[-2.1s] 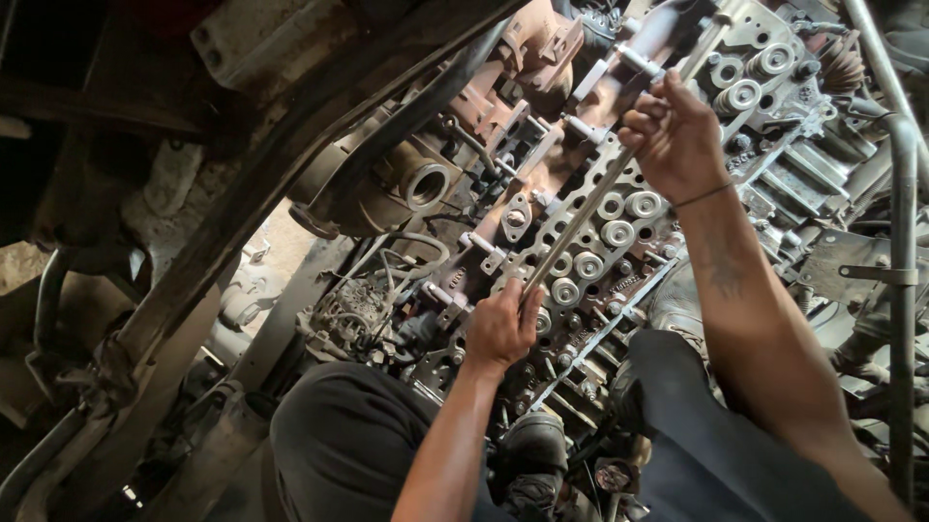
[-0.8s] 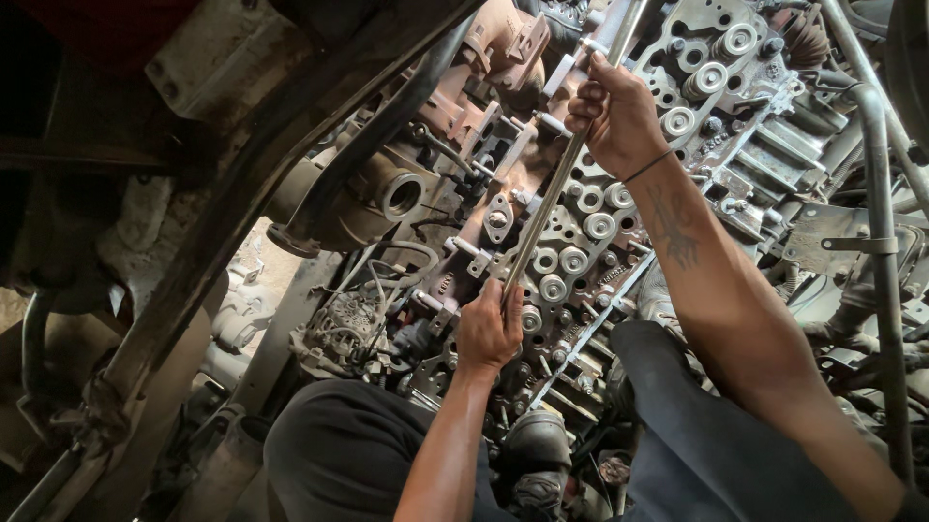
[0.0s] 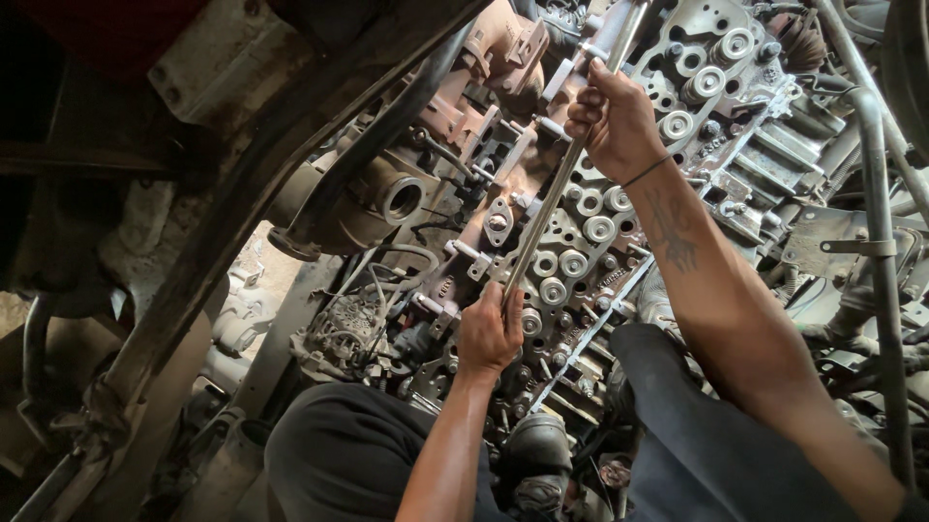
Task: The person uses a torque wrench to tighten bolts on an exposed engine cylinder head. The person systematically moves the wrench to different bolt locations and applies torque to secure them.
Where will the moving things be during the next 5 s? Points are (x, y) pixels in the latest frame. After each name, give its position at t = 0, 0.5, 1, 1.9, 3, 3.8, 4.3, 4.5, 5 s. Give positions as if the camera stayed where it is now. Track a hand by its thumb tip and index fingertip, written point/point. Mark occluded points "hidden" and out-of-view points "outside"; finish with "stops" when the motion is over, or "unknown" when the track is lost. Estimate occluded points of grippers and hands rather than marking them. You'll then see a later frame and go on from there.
long steel torque wrench: (575, 151) (588, 156) (589, 162) (575, 160) (558, 163) (561, 162) (585, 176) (576, 172) (559, 165)
left hand: (521, 288)/(509, 299) (524, 292)/(511, 302) (525, 294)/(511, 304) (513, 295)/(501, 304) (497, 295)/(486, 308) (497, 297)/(487, 311) (503, 303)/(487, 315) (501, 303)/(487, 314) (495, 297)/(478, 309)
right hand: (597, 63)/(596, 79) (622, 75)/(624, 95) (620, 79)/(618, 98) (602, 88)/(592, 97) (576, 94)/(578, 110) (581, 95)/(582, 114) (615, 116)/(618, 134) (600, 110)/(593, 120) (797, 245)/(764, 256)

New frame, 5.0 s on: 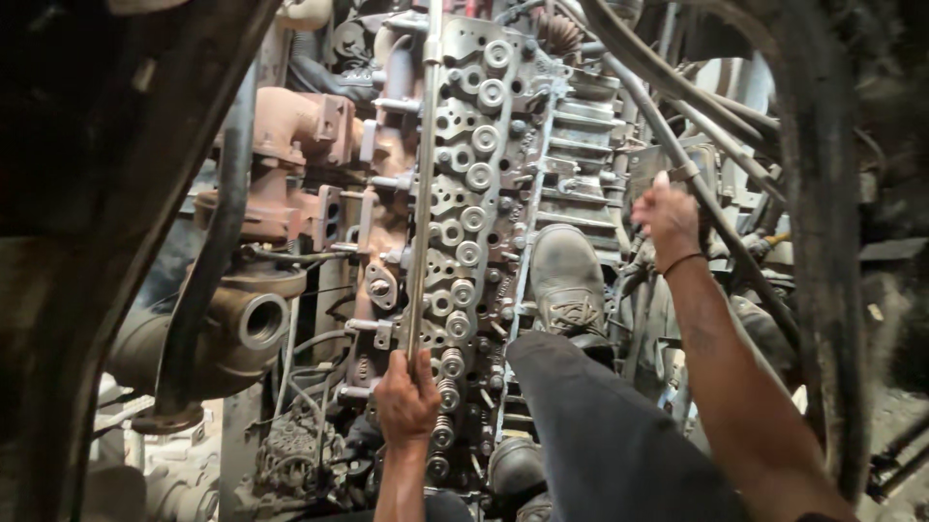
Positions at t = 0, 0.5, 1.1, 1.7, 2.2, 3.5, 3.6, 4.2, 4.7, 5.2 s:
long steel torque wrench: (424, 203) (416, 205) (411, 202) (414, 204) (415, 204) (411, 205) (411, 205) (414, 205) (416, 199) (344, 212)
left hand: (425, 349)/(417, 367) (420, 349)/(413, 366) (418, 347)/(415, 365) (421, 343)/(416, 362) (424, 344)/(419, 363) (420, 345)/(416, 363) (419, 346)/(416, 362) (421, 344)/(417, 363) (421, 342)/(423, 358) (391, 372)/(416, 390)
right hand: (655, 174)/(638, 194) (659, 140)/(624, 157) (618, 170)/(624, 182) (599, 202)/(617, 209) (403, 124)/(393, 136) (594, 192)/(632, 189) (589, 198)/(629, 187) (585, 181)/(614, 162) (397, 139)/(396, 147) (305, 160)/(310, 163)

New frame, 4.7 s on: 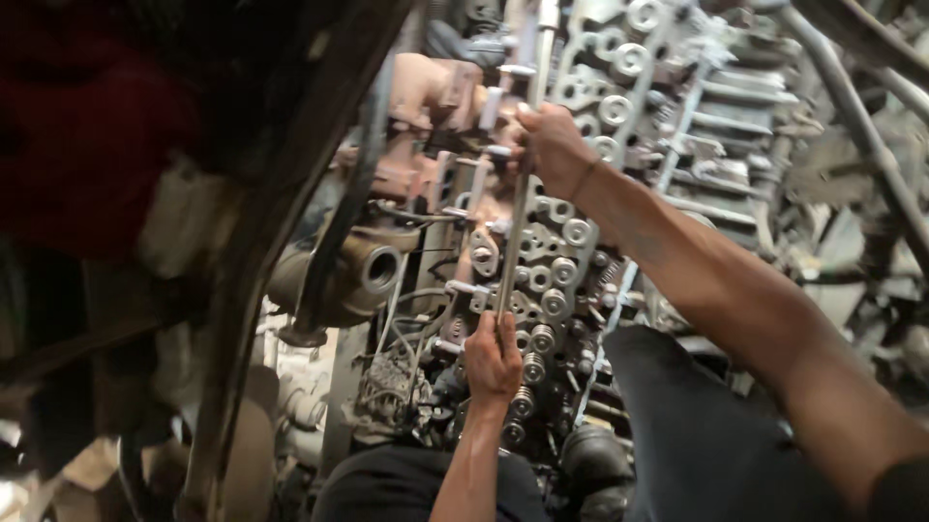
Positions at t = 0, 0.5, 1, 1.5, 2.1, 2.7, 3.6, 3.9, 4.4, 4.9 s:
long steel torque wrench: (525, 171) (456, 177) (452, 176) (448, 175) (451, 176) (454, 168) (458, 166) (449, 176) (453, 178) (439, 179)
left hand: (507, 312)/(507, 327) (476, 334)/(496, 356) (482, 321)/(498, 336) (482, 321)/(499, 333) (494, 319)/(505, 329) (499, 280)/(502, 296) (502, 283)/(500, 293) (497, 284)/(495, 301) (488, 287)/(492, 294) (480, 290)/(485, 307)
right hand: (517, 108)/(514, 116) (428, 123)/(432, 127) (416, 122)/(427, 126) (413, 130)/(426, 137) (413, 121)/(428, 140) (424, 105)/(421, 127) (428, 112)/(429, 131) (415, 109)/(420, 134) (422, 107)/(425, 134) (409, 111)/(418, 139)

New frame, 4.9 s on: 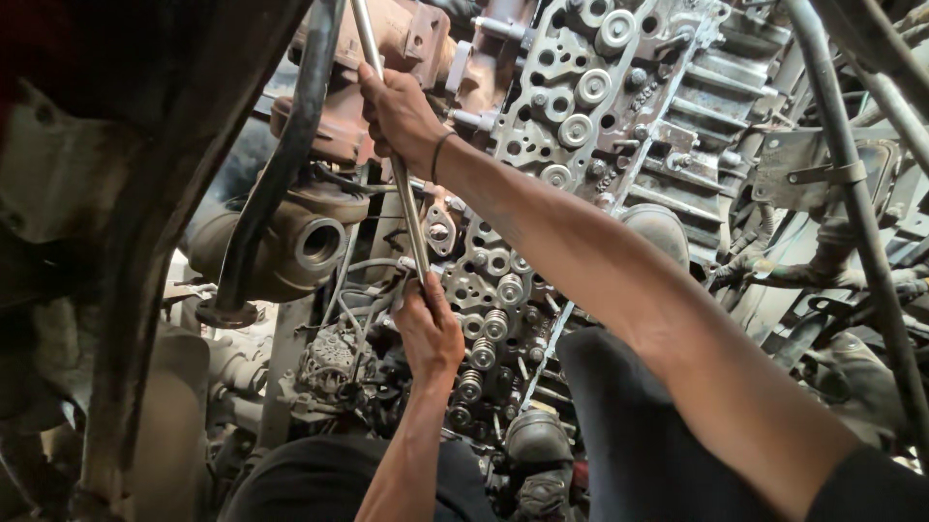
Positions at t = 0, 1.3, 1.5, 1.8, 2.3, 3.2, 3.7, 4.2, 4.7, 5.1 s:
long steel torque wrench: (395, 148) (398, 150) (400, 149) (404, 149) (428, 150) (430, 149) (559, 164) (464, 159) (442, 155) (400, 148)
left hand: (433, 273)/(437, 290) (439, 273)/(439, 293) (439, 274)/(441, 297) (440, 274)/(443, 298) (450, 274)/(449, 299) (451, 275)/(456, 297) (530, 291)/(522, 307) (444, 308)/(444, 324) (445, 295)/(452, 318) (430, 285)/(441, 309)
right hand: (364, 65)/(374, 99) (369, 61)/(370, 99) (370, 60)/(371, 101) (377, 57)/(377, 97) (410, 55)/(407, 91) (414, 53)/(409, 90) (533, 74)/(528, 77) (462, 61)/(451, 96) (427, 74)/(413, 101) (375, 89)/(380, 108)

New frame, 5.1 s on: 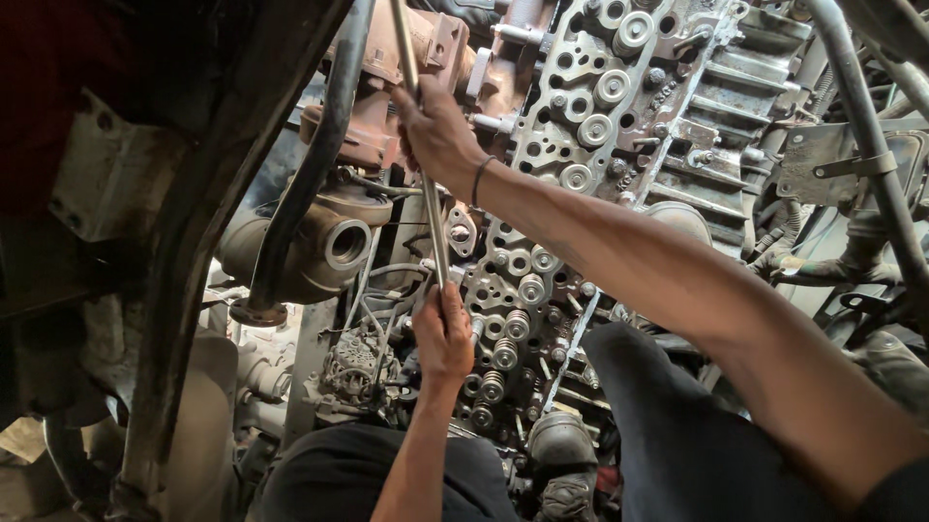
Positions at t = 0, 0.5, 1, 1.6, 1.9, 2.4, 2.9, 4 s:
left hand: (452, 285)/(463, 309) (473, 274)/(467, 301) (481, 271)/(467, 293) stops
right hand: (398, 95)/(403, 112) (401, 119)/(403, 125) (406, 125)/(416, 139) (408, 116)/(424, 140) stops

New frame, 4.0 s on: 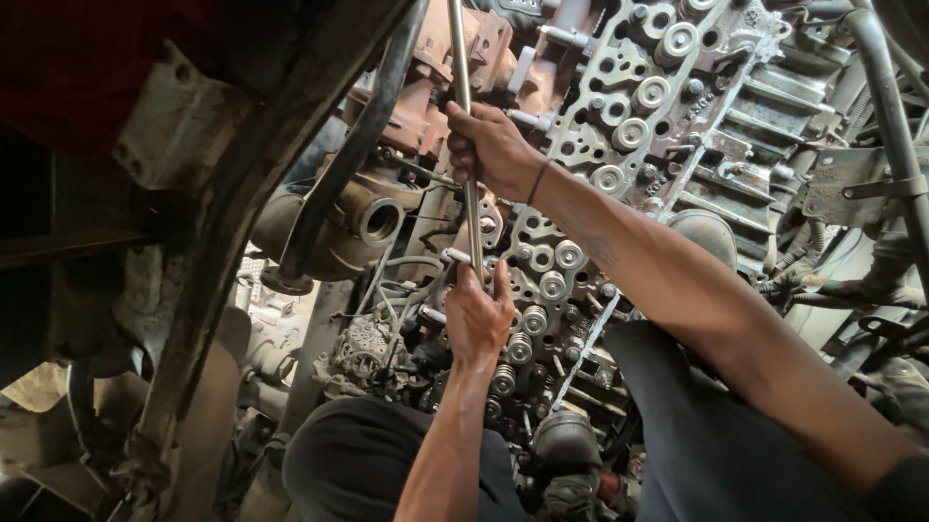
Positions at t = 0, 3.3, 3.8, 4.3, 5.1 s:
long steel torque wrench: (467, 145) (509, 156) (512, 154) (515, 146) (514, 140)
left hand: (502, 263)/(487, 280) (519, 262)/(497, 276) stops

